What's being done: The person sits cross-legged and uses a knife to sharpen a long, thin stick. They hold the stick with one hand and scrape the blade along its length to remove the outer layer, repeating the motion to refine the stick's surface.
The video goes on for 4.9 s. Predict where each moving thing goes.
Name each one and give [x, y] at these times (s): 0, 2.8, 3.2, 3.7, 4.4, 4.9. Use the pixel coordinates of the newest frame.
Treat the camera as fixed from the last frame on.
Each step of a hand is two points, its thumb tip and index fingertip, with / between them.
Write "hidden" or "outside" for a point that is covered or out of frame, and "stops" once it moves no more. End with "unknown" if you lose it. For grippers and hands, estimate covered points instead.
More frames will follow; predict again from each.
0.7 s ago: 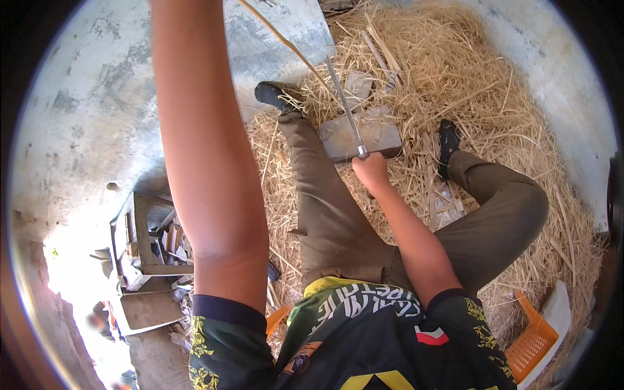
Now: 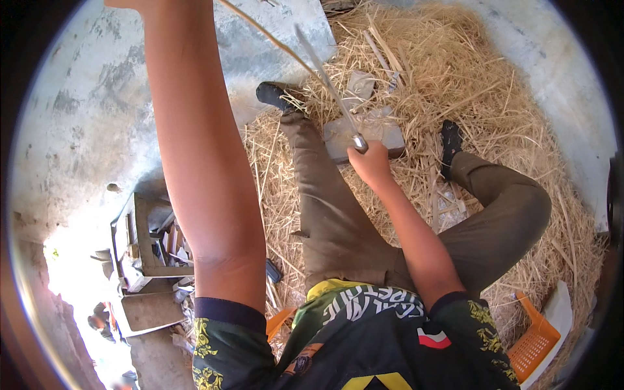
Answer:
long thin bamboo stick: [278, 44] [276, 39] [249, 45] [257, 43] [272, 39] [262, 28]
long steel knife: [340, 105] [371, 141] [371, 152] [354, 127] [371, 143] [338, 100]
right hand: [351, 154]/[359, 160] [367, 165]/[372, 174] [369, 178]/[371, 185] [359, 160]/[363, 168] [368, 173]/[370, 178] [342, 145]/[350, 157]

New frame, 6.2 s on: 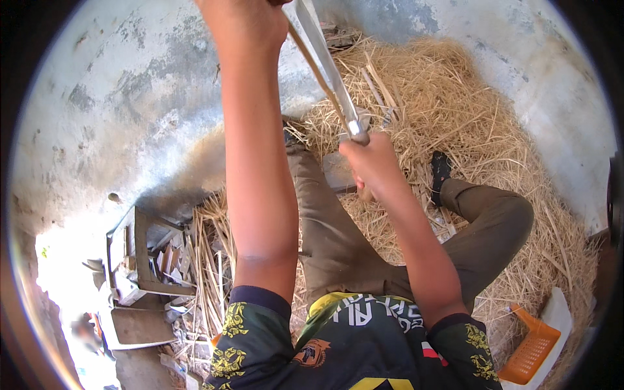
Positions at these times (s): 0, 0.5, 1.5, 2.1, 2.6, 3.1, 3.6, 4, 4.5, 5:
long thin bamboo stick: [312, 66] [302, 72] [292, 80] [299, 83] [304, 86] [290, 85] [283, 83] [320, 76] [315, 79] [309, 75]
long steel knife: [341, 93] [337, 101] [337, 113] [341, 114] [344, 118] [338, 126] [356, 144] [356, 114] [348, 115] [348, 118]
right hand: [345, 148]/[352, 164] [342, 151]/[350, 165] [348, 157]/[358, 169] [346, 163]/[355, 175] [349, 166]/[356, 177] [353, 172]/[362, 181] [359, 178]/[365, 183] [364, 148]/[370, 149] [357, 153]/[368, 160] [363, 144]/[370, 157]

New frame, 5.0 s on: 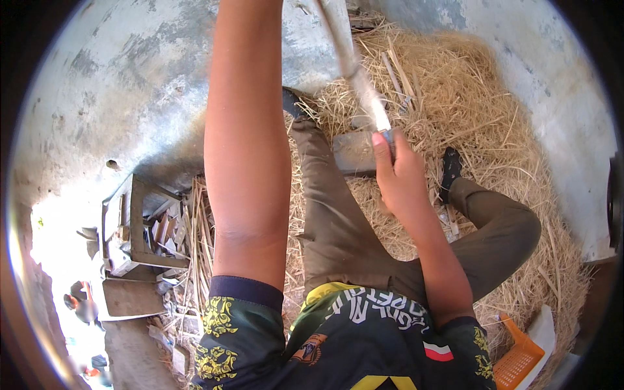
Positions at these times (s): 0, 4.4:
long steel knife: [371, 101] [370, 126]
right hand: [384, 131]/[388, 146] [375, 153]/[380, 160]

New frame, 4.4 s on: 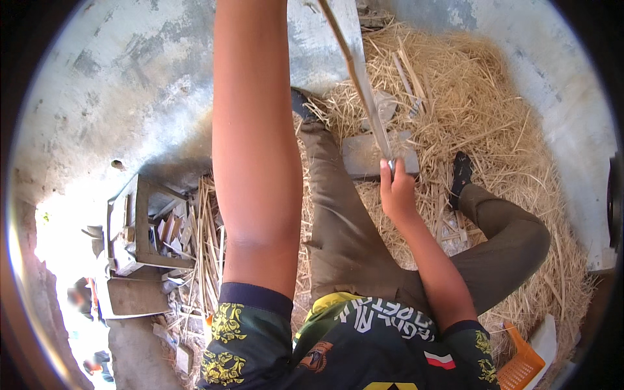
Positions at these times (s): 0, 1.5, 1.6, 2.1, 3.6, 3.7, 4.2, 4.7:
long thin bamboo stick: [349, 60] hidden hidden [326, 52] [307, 60] [305, 56] [313, 49] [285, 38]
long steel knife: [379, 132] [389, 168] [392, 170] [387, 158] [394, 133] [389, 143] [392, 155] [386, 159]
right hand: [385, 160]/[390, 167] [390, 190]/[398, 193] [393, 193]/[399, 197] [387, 181]/[393, 186] [393, 164]/[401, 168] [387, 174]/[396, 176] [392, 175]/[398, 179] [388, 180]/[395, 184]

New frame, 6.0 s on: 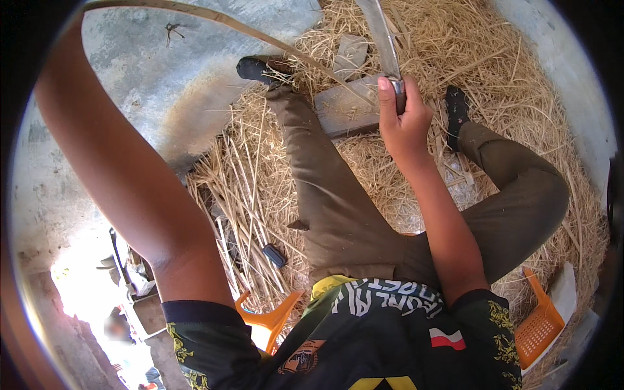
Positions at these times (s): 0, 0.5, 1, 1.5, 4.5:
long thin bamboo stick: hidden hidden hidden [246, 12] outside
long steel knife: [386, 51] [378, 92] [383, 114] [376, 109] [392, 124]
right hand: [382, 85]/[392, 91] [385, 121]/[395, 125] [392, 138]/[400, 140] [388, 133]/[397, 137] [393, 151]/[396, 160]

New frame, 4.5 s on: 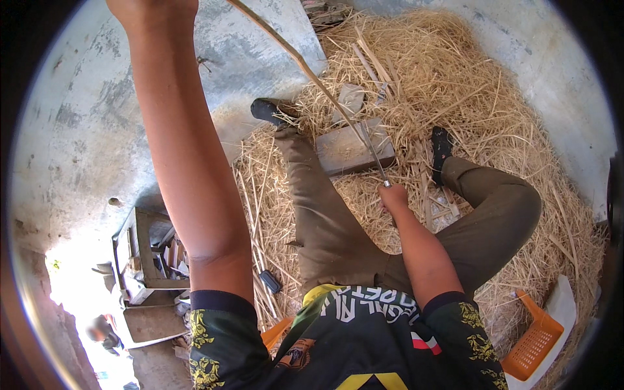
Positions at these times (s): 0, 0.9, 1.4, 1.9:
long thin bamboo stick: [296, 56] [290, 60] [286, 63] [283, 65]
long steel knife: [378, 164] [350, 140] [351, 138] [353, 143]
right hand: [379, 188]/[383, 196] [349, 170]/[353, 182] [352, 169]/[358, 181] [357, 171]/[364, 178]

